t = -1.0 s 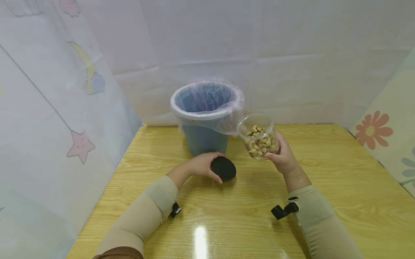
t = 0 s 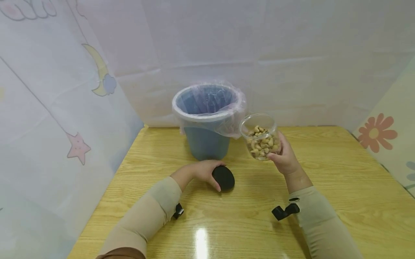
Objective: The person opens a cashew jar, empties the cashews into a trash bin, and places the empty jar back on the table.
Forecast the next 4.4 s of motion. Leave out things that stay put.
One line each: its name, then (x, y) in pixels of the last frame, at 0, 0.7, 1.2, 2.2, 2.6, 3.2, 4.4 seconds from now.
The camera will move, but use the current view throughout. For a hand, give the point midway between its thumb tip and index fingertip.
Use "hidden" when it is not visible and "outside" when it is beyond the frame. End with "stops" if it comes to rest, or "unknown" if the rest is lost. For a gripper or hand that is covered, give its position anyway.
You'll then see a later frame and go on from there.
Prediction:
clear plastic jar: (261, 137) (262, 137) (263, 134) (264, 119) (265, 113) (263, 107) (263, 105)
left hand: (228, 177) (225, 178) (224, 178) (225, 172) (222, 168) (213, 156) (175, 102)
right hand: (271, 139) (272, 139) (273, 137) (275, 124) (275, 119) (274, 113) (273, 111)

